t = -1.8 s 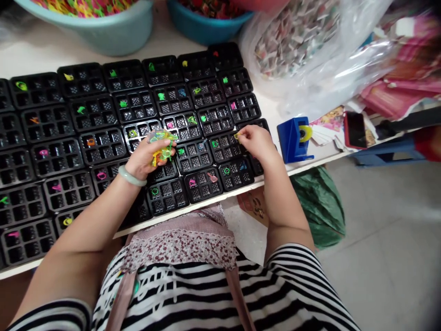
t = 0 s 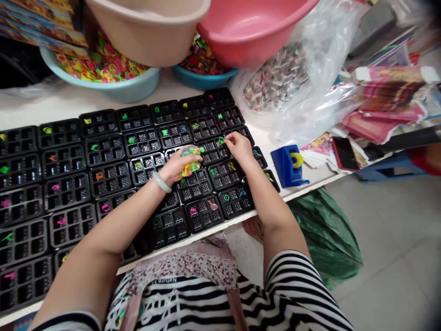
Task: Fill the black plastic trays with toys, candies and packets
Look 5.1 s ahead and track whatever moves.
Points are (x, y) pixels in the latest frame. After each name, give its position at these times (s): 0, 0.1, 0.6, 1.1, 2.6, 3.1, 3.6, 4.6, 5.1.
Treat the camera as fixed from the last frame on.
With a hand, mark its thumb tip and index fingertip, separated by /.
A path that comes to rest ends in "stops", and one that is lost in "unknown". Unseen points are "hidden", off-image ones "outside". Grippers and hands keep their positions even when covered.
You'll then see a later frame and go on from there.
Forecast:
bunch of colorful plastic toys: (191, 161) (187, 161) (192, 160) (194, 158) (179, 156) (175, 152) (169, 152) (138, 154) (133, 160)
green toy racket: (223, 140) (225, 137) (234, 135) (243, 133) stops
yellow plastic toy: hidden hidden hidden hidden hidden (176, 141) (223, 123) hidden hidden
left hand: (203, 158)/(198, 150) (199, 159)/(194, 151) (206, 159)/(201, 151) (207, 157)/(204, 150) (191, 149)/(189, 146) (186, 141)/(182, 140) (178, 142)/(175, 138) (147, 146)/(144, 140) (140, 150)/(140, 146)
right hand: (225, 140)/(225, 140) (230, 137)/(230, 138) (228, 135)/(225, 131) (204, 140)/(204, 140) (182, 143)/(179, 143) (175, 158)/(169, 159) (222, 116)/(227, 119) (224, 87)/(219, 89) (222, 92)/(219, 95)

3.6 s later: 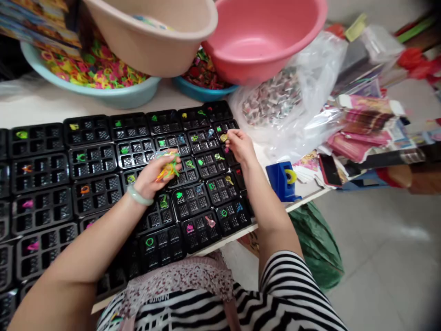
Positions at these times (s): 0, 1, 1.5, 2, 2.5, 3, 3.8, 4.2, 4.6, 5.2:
bunch of colorful plastic toys: (169, 167) (136, 169) (129, 176) (138, 172) (132, 161) (109, 170) (75, 179) (50, 192) (47, 198) (56, 202)
teal toy racket: hidden hidden hidden (123, 159) (125, 138) (135, 134) (109, 127) (122, 132) (132, 136) (132, 136)
left hand: (180, 157)/(176, 152) (146, 161)/(143, 153) (138, 165)/(137, 159) (154, 166)/(149, 163) (147, 157)/(143, 152) (124, 165)/(122, 160) (92, 171)/(90, 166) (65, 182)/(66, 176) (63, 188)/(66, 181) (71, 193)/(73, 186)
right hand: (224, 131)/(228, 134) (225, 101)/(220, 102) (222, 106)/(220, 107) (133, 160)/(128, 157) (131, 131)/(140, 128) (142, 129)/(146, 126) (122, 119)/(123, 118) (109, 126)/(107, 124) (112, 156)/(112, 153) (113, 183)/(107, 186)

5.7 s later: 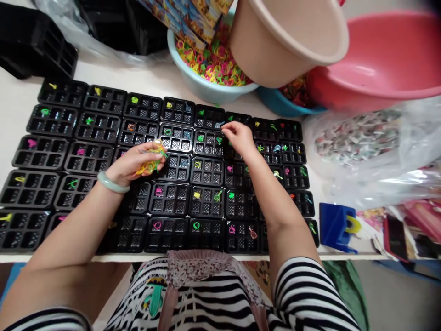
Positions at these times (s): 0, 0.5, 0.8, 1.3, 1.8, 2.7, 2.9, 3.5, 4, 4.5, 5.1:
bunch of colorful plastic toys: (152, 161) (149, 159) (149, 158) (148, 158) (148, 158) (150, 159) (151, 159) (185, 197) (175, 220) (158, 237) (150, 233)
pale blue toy racket: (219, 125) (218, 126) (221, 116) hidden hidden hidden hidden hidden hidden hidden hidden
green toy racket: hidden hidden hidden hidden hidden (232, 107) (232, 106) (221, 125) (221, 125) hidden hidden
yellow toy racket: hidden hidden hidden hidden hidden hidden hidden hidden hidden (172, 237) (197, 239)
right hand: (221, 131)/(217, 131) (222, 124)/(222, 124) (226, 116)/(226, 118) (218, 110)/(215, 106) (214, 107)/(213, 110) (230, 108)/(227, 106) (236, 113)/(232, 111) (214, 177)/(210, 172) (216, 222)/(213, 221) (174, 222)/(175, 215) (178, 224)/(173, 219)

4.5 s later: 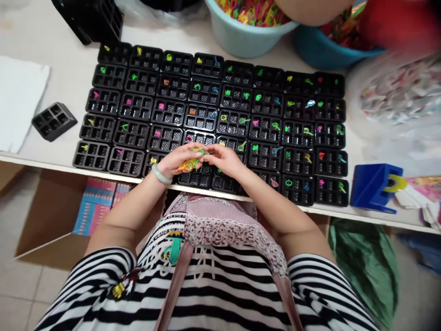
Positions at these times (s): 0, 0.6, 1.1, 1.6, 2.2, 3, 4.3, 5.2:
bunch of colorful plastic toys: (191, 161) (185, 159) (193, 154) (176, 143) (145, 148) (162, 133) (149, 108) (165, 104)
yellow toy racket: (203, 158) (224, 167) (241, 174) stops
blue toy racket: hidden (202, 156) (206, 142) (209, 140) (172, 163) stops
yellow toy racket: hidden hidden hidden hidden hidden hidden (166, 104) (172, 86)
left hand: (203, 155)/(206, 150) (198, 154)/(199, 150) (209, 140)/(206, 144) (190, 129)/(187, 129) (149, 129)/(149, 131) (162, 113)/(161, 117) (147, 89)/(148, 89) (166, 80)/(171, 87)
right hand: (203, 157)/(203, 153) (205, 162)/(202, 158) (203, 144)/(206, 143) (212, 138)/(212, 139) (173, 160)/(172, 161) (175, 134)/(180, 138) (169, 102)/(177, 108) (169, 93)/(168, 92)

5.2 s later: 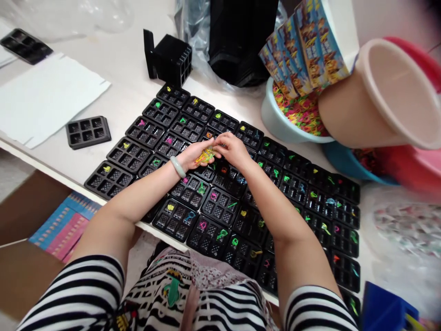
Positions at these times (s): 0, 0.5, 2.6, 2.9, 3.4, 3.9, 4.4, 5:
bunch of colorful plastic toys: (205, 156) (200, 147) (177, 119) (178, 112) (178, 112) (177, 102) (181, 88) (166, 104)
yellow toy racket: (212, 147) (235, 123) stops
lime toy racket: hidden hidden hidden (185, 111) (189, 110) (189, 106) (210, 112) (210, 112)
amber toy racket: hidden hidden hidden hidden hidden hidden (182, 88) (184, 99)
left hand: (215, 138)/(218, 147) (209, 139)/(214, 136) (177, 96)/(184, 107) (179, 95)/(180, 103) (185, 104)/(181, 102) (183, 95)/(181, 95) (183, 94)/(183, 95) (172, 110)/(170, 111)
right hand: (212, 147)/(211, 146) (238, 125)/(236, 127) (176, 121)/(169, 119) (178, 108)/(180, 108) (179, 106)/(185, 108) (181, 104)/(187, 107) (190, 127)/(195, 129) (186, 146)/(185, 149)

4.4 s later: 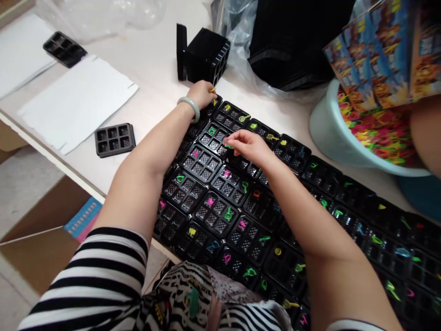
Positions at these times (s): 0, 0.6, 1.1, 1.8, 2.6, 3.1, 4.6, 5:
bunch of colorful plastic toys: (212, 91) (194, 112) (195, 112) (181, 131) (164, 146) (161, 153) (112, 207) (138, 209)
amber toy racket: (214, 91) (214, 104) stops
amber toy racket: hidden (196, 110) (198, 119) stops
left hand: (213, 98)/(214, 100) (200, 119)/(198, 119) (199, 115)/(196, 117) (186, 140)/(189, 136) (176, 136)/(169, 136) (171, 139)/(164, 141) (129, 185)/(127, 191) (147, 192)/(152, 188)
right hand: (221, 142)/(227, 144) (213, 162)/(212, 165) (216, 162)/(213, 166) (198, 187)/(195, 188) (186, 145)/(185, 147) (171, 149)/(174, 149) (150, 193)/(148, 194) (141, 206)/(153, 196)

